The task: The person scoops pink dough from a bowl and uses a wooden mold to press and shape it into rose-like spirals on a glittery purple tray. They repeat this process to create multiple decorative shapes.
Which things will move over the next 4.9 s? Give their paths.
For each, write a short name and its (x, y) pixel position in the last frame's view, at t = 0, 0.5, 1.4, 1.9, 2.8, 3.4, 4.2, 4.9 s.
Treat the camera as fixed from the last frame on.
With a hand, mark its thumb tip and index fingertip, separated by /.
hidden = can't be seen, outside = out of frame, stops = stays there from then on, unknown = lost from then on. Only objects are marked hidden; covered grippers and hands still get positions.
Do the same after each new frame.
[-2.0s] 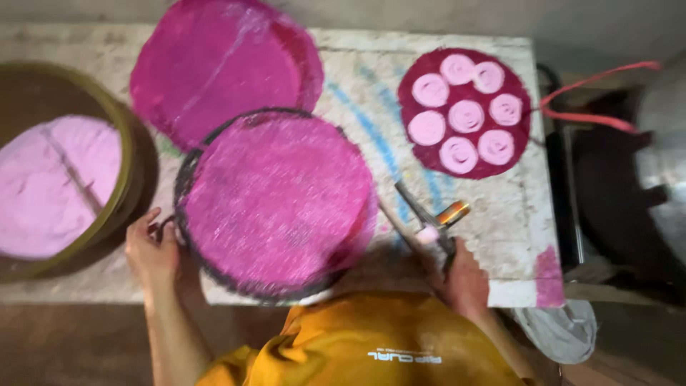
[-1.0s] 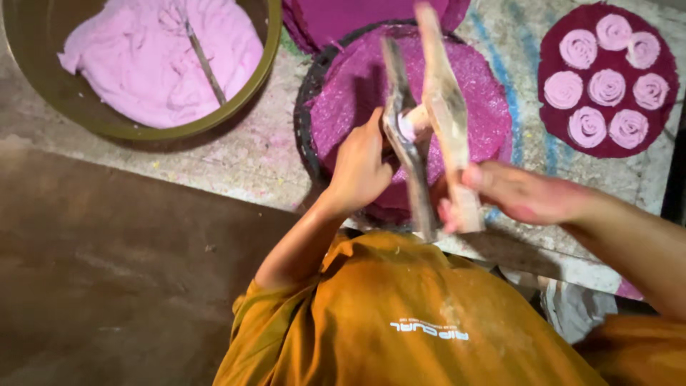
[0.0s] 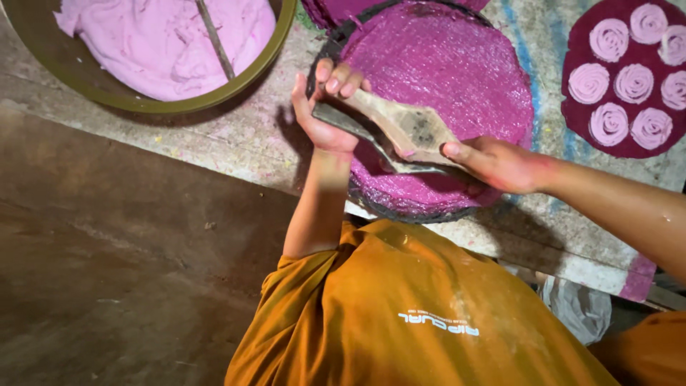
wooden press plunger with handles: (416, 130) (424, 131) (444, 98) (381, 122) (438, 77) (451, 83) (453, 103) (511, 200)
dark-handled press mold with brass tube: (391, 158) (400, 161) (416, 130) (358, 155) (407, 114) (416, 128) (429, 124) (466, 249)
left hand: (300, 75)/(321, 81) (291, 79)/(317, 86) (296, 36)/(333, 41) (224, 68)/(262, 73) (292, 2)/(332, 13) (293, 4)/(333, 24) (361, 11)/(378, 34) (495, 257)/(550, 203)
right hand: (451, 142)/(452, 176) (458, 146)/(453, 174) (480, 120)/(488, 161) (420, 139)/(427, 171) (471, 101)/(483, 146) (489, 100)/(486, 152) (483, 119)/(493, 167) (563, 285)/(613, 229)

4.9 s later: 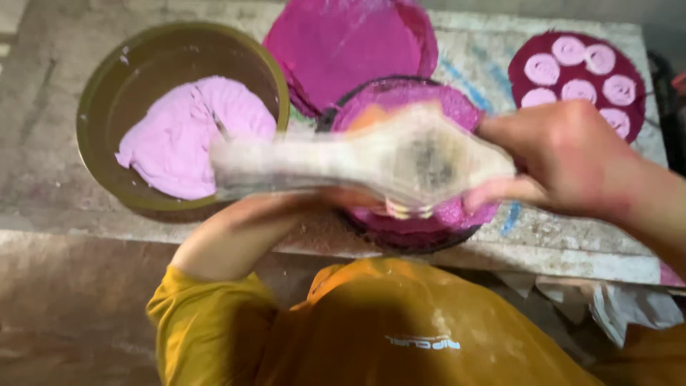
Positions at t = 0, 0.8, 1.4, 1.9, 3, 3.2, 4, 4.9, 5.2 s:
wooden press plunger with handles: (420, 161) (546, 308) (514, 180) (440, 185) (163, 93) (103, 105) (101, 52) (176, 58) (178, 95)
dark-handled press mold with brass tube: (402, 206) (379, 237) (458, 235) (392, 231) (180, 155) (128, 153) (143, 116) (187, 119) (179, 140)
thin dough spatula: (219, 137) (219, 137) (219, 137) (219, 137) (253, 145) (196, 122) (215, 106) (234, 106) (218, 130)
left hand: (424, 204)/(443, 152) (427, 307)/(463, 265) (481, 259)/(485, 235) (414, 254)/(417, 230) (187, 140)/(151, 114) (143, 140)/(90, 115) (139, 101)/(88, 83) (189, 115)/(140, 77) (196, 140)/(163, 107)
right hand: (477, 206)/(498, 159) (607, 271)/(617, 262) (629, 249)/(625, 270) (488, 229)/(483, 247) (203, 158)/(168, 128) (168, 142)/(125, 128) (221, 120)/(204, 101) (219, 105)/(212, 106) (229, 119)/(218, 113)

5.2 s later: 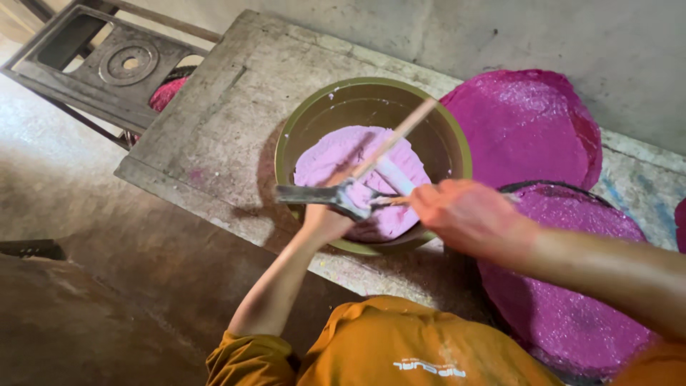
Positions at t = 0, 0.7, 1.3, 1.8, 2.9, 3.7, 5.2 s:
wooden press plunger with handles: (375, 159) (334, 115) (305, 100) (533, 208) (573, 292) (531, 277) (645, 289)
dark-handled press mold with brass tube: (354, 198) (336, 178) (314, 146) (439, 248) (532, 309) (499, 282) (590, 274)
thin dough spatula: (390, 200) (361, 167) (381, 199) (375, 175) stops
left hand: (371, 205)/(354, 163) (343, 173)/(323, 144) (328, 149)/(298, 125) (453, 278)/(467, 247) (472, 212)/(520, 202) (458, 197)/(469, 206) (480, 298)/(491, 280)
right hand: (435, 211)/(425, 201) (403, 200)/(389, 172) (407, 217)/(397, 198) (583, 215)/(557, 145) (600, 330)/(560, 351) (556, 303)/(543, 338) (680, 324)/(578, 323)

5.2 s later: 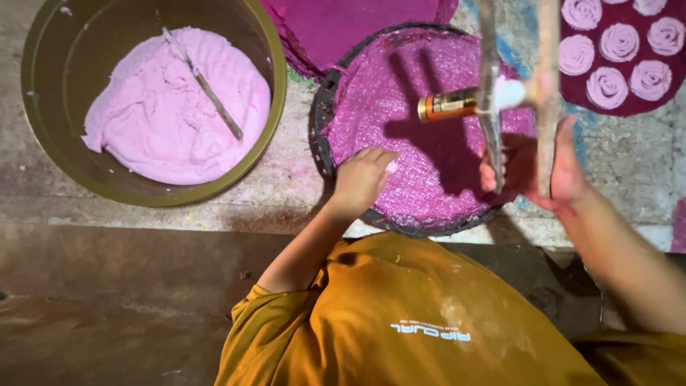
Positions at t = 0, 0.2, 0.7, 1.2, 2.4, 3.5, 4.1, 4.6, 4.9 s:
wooden press plunger with handles: (544, 91) (578, 104) (544, 106) (527, 133) (555, 128) (426, 139) (452, 114) (516, 110) (536, 115)
dark-handled press mold with brass tube: (488, 99) (525, 118) (505, 127) (489, 159) (487, 143) (400, 164) (416, 149) (468, 139) (485, 123)
pink dough spiral: (390, 166) (319, 124) hidden hidden hidden hidden hidden hidden hidden
small pink dough curl: hidden hidden hidden hidden hidden hidden (392, 163) (392, 163) (415, 156)
left hand: (390, 170)/(396, 147) (324, 146)/(321, 129) (410, 179)/(432, 138) (440, 207)/(460, 193) (303, 76)/(327, 20) (316, 92)/(334, 96) (326, 56)/(348, 60) (355, 66)/(412, 70) (411, 140)/(413, 117)
right hand: (580, 118)/(485, 157) (586, 146)/(488, 177) (545, 149)/(467, 200) (494, 177)/(461, 224) (573, 168)/(470, 175) (458, 153)/(467, 187) (486, 132)/(487, 178) (556, 127)/(501, 166) (570, 133)/(503, 155)

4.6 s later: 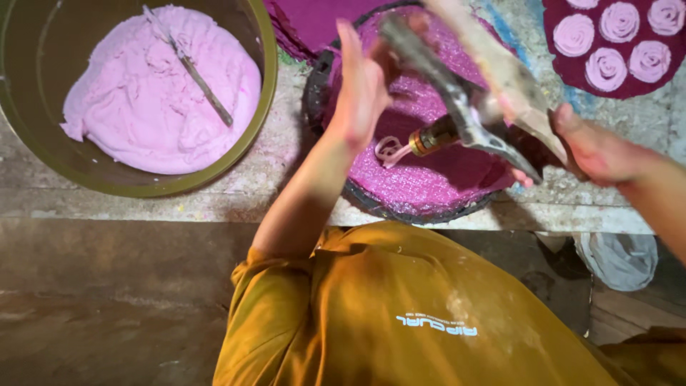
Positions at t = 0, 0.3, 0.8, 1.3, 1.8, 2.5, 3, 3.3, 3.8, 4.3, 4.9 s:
wooden press plunger with handles: (520, 91) (540, 95) (565, 89) (442, 116) (417, 109) (417, 93) (443, 102) (403, 89) (451, 116) (396, 89) (472, 107)
dark-handled press mold with brass tube: (469, 123) (486, 106) (508, 95) (413, 151) (397, 137) (390, 121) (417, 135) (381, 119) (423, 148) (375, 118) (446, 138)
small pink dough curl: (389, 151) (415, 142) (378, 140) hidden hidden hidden hidden hidden hidden hidden hidden
left hand: (349, 46)/(411, 50) (411, 125)/(411, 100) (371, 146)/(381, 125) (299, 53)/(357, 38) (303, 65)/(327, 76) (284, 34)/(314, 48) (310, 53)/(338, 65) (270, 32)/(301, 45) (321, 60)/(346, 73) (266, 29)/(293, 43) (355, 45)/(376, 59)
right hand: (562, 108)/(503, 150) (576, 114)/(504, 139) (601, 116)/(507, 137) (479, 131)/(463, 176) (445, 120)/(459, 154) (450, 104)/(463, 141) (475, 111)/(492, 151) (440, 100)/(450, 133) (482, 126)/(499, 168) (433, 101)/(447, 134) (504, 119)/(518, 160)

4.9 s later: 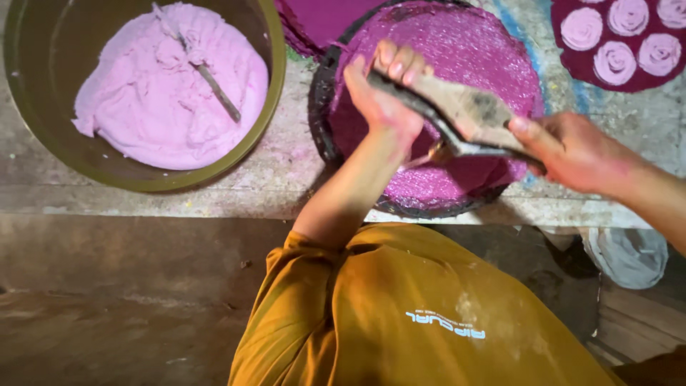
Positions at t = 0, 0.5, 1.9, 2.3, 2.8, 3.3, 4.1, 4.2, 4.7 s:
wooden press plunger with handles: (479, 114) (521, 154) (532, 104) (556, 127) (558, 126) (529, 121) (281, 141) (286, 140) (293, 142)
dark-handled press mold with brass tube: (452, 145) (483, 182) (497, 119) (523, 134) (524, 136) (497, 130) (266, 168) (272, 169) (277, 170)
left hand: (361, 52)/(382, 66) (396, 59)/(418, 80) (387, 125)/(393, 112) (372, 141)/(391, 121) (386, 133)/(385, 124) (415, 140)/(419, 97) (316, 163)/(284, 126) (317, 161)/(284, 125) (319, 161)/(290, 126)
right hand: (511, 125)/(526, 167) (559, 178)/(556, 215) (561, 142)/(510, 158) (578, 171)/(516, 178) (575, 173)/(511, 181) (543, 165)/(491, 170) (429, 147)/(424, 140) (419, 154)/(424, 142) (398, 137)/(402, 127)

